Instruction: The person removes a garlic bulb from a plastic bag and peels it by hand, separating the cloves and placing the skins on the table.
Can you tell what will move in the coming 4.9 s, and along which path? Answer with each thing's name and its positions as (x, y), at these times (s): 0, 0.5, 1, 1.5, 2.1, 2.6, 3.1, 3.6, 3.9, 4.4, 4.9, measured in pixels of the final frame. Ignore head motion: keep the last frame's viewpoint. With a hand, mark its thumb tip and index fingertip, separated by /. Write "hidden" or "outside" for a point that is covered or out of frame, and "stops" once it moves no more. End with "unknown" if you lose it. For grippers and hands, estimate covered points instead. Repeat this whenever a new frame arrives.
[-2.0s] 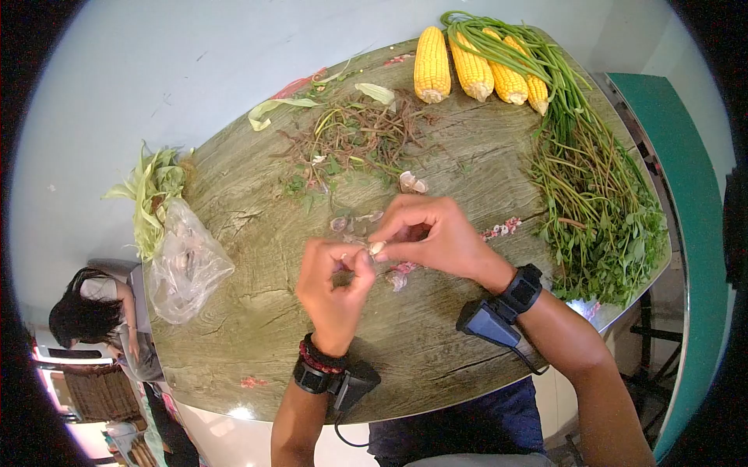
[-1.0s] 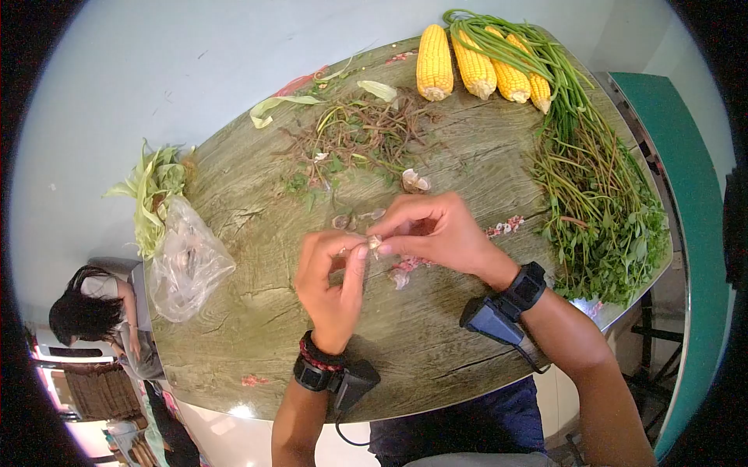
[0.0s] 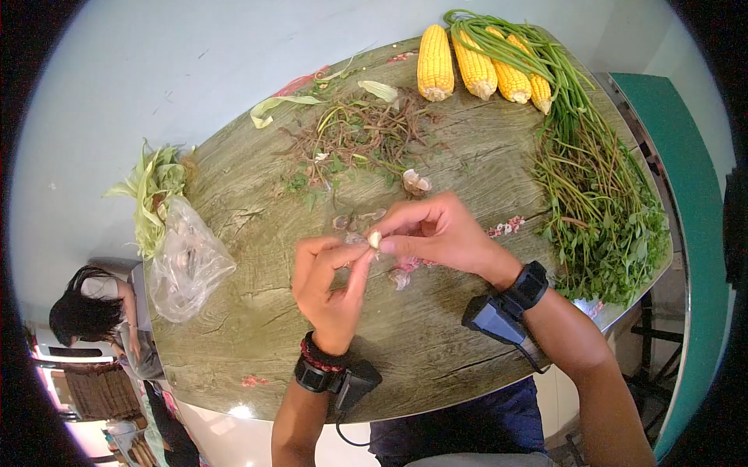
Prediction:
left hand: (364, 254)/(359, 246) (349, 243)/(347, 228) (372, 250)/(368, 236) (368, 251)/(368, 239) (373, 252)/(368, 237) (367, 248)/(365, 241) (355, 244)/(351, 241) (331, 236)/(322, 223) (363, 247)/(364, 229) (369, 249)/(368, 232) (364, 249)/(366, 235)
right hand: (386, 250)/(373, 237) (389, 244)/(376, 228) (385, 248)/(381, 233) (388, 250)/(382, 236) (390, 249)/(384, 235) (387, 250)/(380, 234) (385, 250)/(372, 215) (386, 247)/(366, 205) (383, 254)/(365, 207) (386, 245)/(382, 226) (386, 240)/(382, 210)

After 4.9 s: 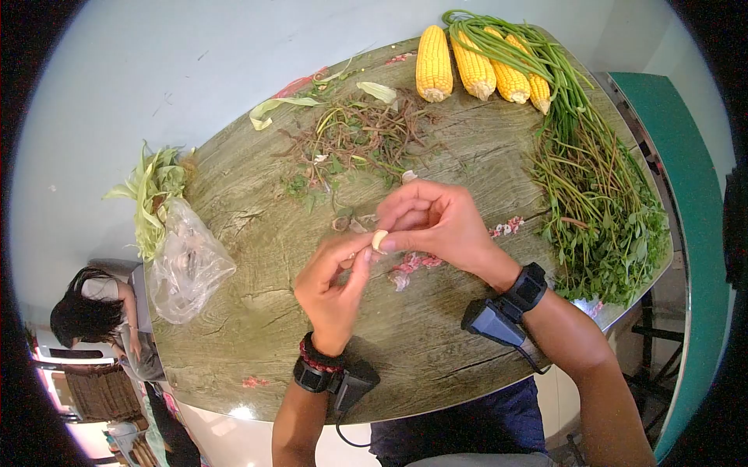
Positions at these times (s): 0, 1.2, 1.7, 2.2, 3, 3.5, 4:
pale peeled garlic clove: (379, 239) (383, 235) (373, 244) (374, 255) (384, 241) (377, 255) (376, 266)
left hand: (363, 250)/(365, 237) (339, 242)/(331, 232) (369, 255)/(361, 238) (381, 262)/(375, 242) (350, 242)/(345, 222) (375, 262)/(371, 243) (358, 249)/(367, 247)
right hand: (385, 241)/(381, 211) (391, 242)/(378, 226) (384, 242)/(372, 235) (384, 252)/(370, 249) (391, 239)/(376, 242) (385, 255)/(373, 252) (384, 264)/(372, 262)

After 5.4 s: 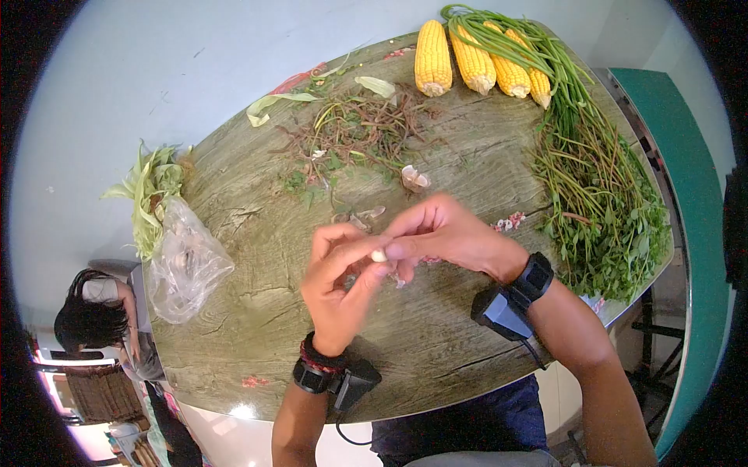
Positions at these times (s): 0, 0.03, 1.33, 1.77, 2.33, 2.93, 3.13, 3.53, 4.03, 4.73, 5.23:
pale peeled garlic clove: (378, 256) (376, 256) (420, 179) (511, 209) stops
garlic clove with pinkish skin: (400, 279) (400, 279) (400, 279) (400, 279) (400, 279) (400, 279) (400, 279) (390, 283) (371, 249) (373, 239) (373, 248)
papery garlic skins: (360, 218) (360, 218) (360, 218) (360, 218) (347, 234) (338, 213) (342, 210) (351, 205) (347, 198) stops
left hand: (387, 265)/(379, 242) (386, 266)/(378, 244) (340, 243)/(349, 227) (341, 254)/(349, 230) (286, 241)/(299, 226) (307, 239)/(303, 225) (323, 236)/(315, 210) (331, 210)/(333, 192) (338, 232)/(342, 216) (359, 250)/(354, 233) (366, 256)/(362, 252)
right hand: (389, 250)/(375, 253) (388, 252)/(375, 255) (421, 182)/(417, 184) (514, 214)/(519, 203) (392, 247)/(376, 241) (375, 213)/(357, 205) (389, 249)/(392, 233) (394, 296)/(391, 276) (372, 266)/(366, 245) (377, 250)/(368, 230) (380, 255)/(372, 240)

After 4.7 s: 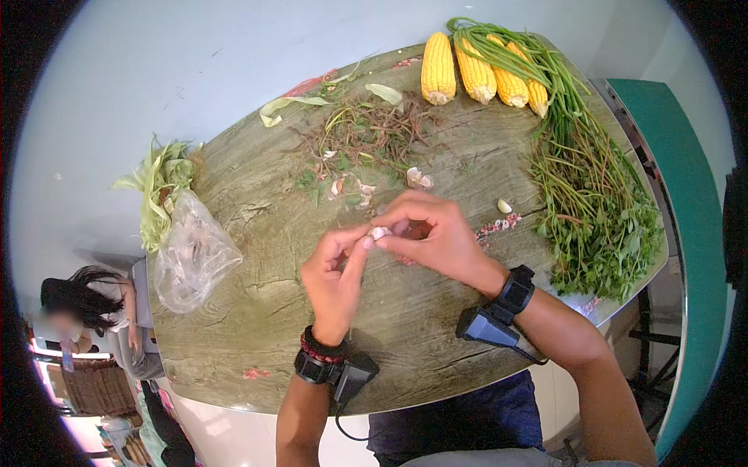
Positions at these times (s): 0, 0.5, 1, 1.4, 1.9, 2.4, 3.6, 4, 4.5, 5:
left hand: (366, 243)/(362, 227) (372, 249)/(368, 245) (367, 248)/(363, 245) (375, 252)/(367, 251) (374, 260)/(368, 251) (376, 253)/(369, 247) (381, 259)/(381, 253) (371, 242)/(374, 254) (368, 244)/(363, 242) (371, 253)/(368, 249)
right hand: (383, 242)/(376, 223) (385, 248)/(379, 233) (377, 247)/(392, 239) (378, 246)/(385, 240) (379, 252)/(386, 251) (380, 242)/(394, 250) (377, 255)/(395, 255) (384, 240)/(397, 258) (382, 235)/(389, 247) (377, 251)/(385, 248)

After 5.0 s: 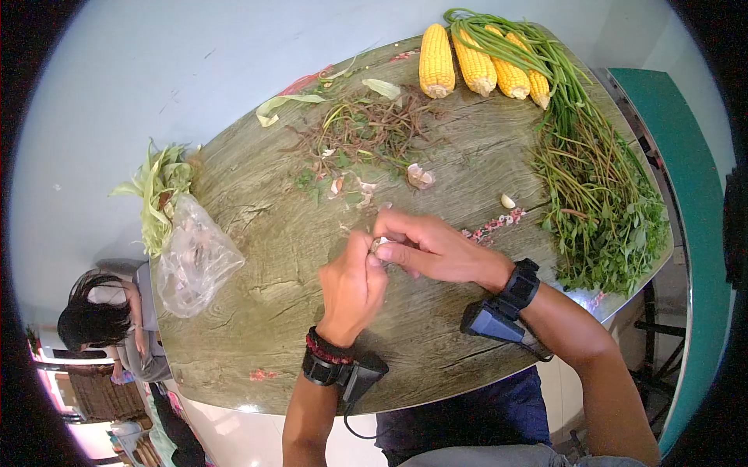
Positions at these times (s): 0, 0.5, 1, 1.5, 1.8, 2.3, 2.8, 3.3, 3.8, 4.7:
left hand: (373, 253)/(370, 249) (360, 238)/(361, 233) (371, 244)/(367, 230) (369, 247)/(370, 234) (374, 247)/(376, 235) (370, 245)/(370, 231) (383, 253)/(379, 252) (381, 257)/(381, 254) (380, 259)/(385, 244) (375, 252)/(375, 250)
right hand: (378, 252)/(387, 248) (381, 243)/(388, 253) (384, 234)/(390, 246) (383, 237)/(393, 248) (387, 234)/(397, 260) (386, 225)/(398, 252) (380, 246)/(394, 254) (380, 253)/(398, 255) (380, 255)/(387, 252) (381, 247)/(394, 253)

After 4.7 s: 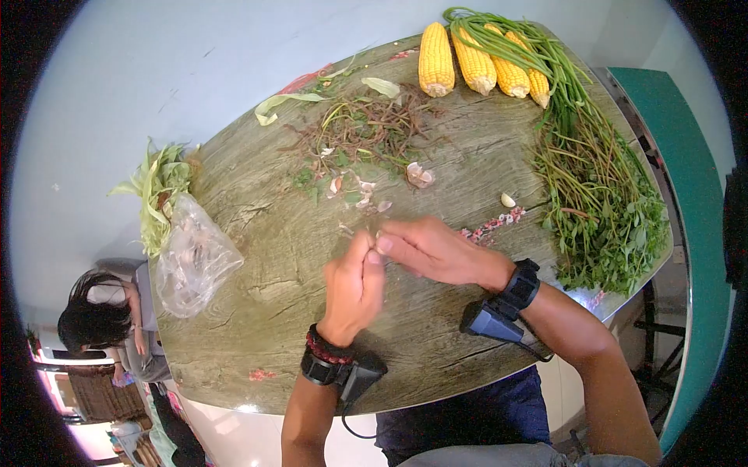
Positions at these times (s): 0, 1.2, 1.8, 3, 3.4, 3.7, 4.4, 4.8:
garlic clove with pinkish skin: (375, 241) (376, 249) (376, 234) (373, 230) (374, 234) (383, 227) (364, 227) (376, 229)
left hand: (375, 251)/(374, 249) (369, 249)/(362, 243) (345, 235)/(342, 228) (370, 240)/(365, 223) (364, 243)/(362, 225) (375, 247)/(376, 234) (368, 239)/(359, 226) (371, 242)/(364, 229)
right hand: (380, 246)/(394, 252) (380, 253)/(375, 251) (381, 240)/(377, 249) (384, 229)/(373, 223) (383, 235)/(374, 227) (388, 226)/(380, 228) (386, 229)/(375, 211) (382, 227)/(372, 224)

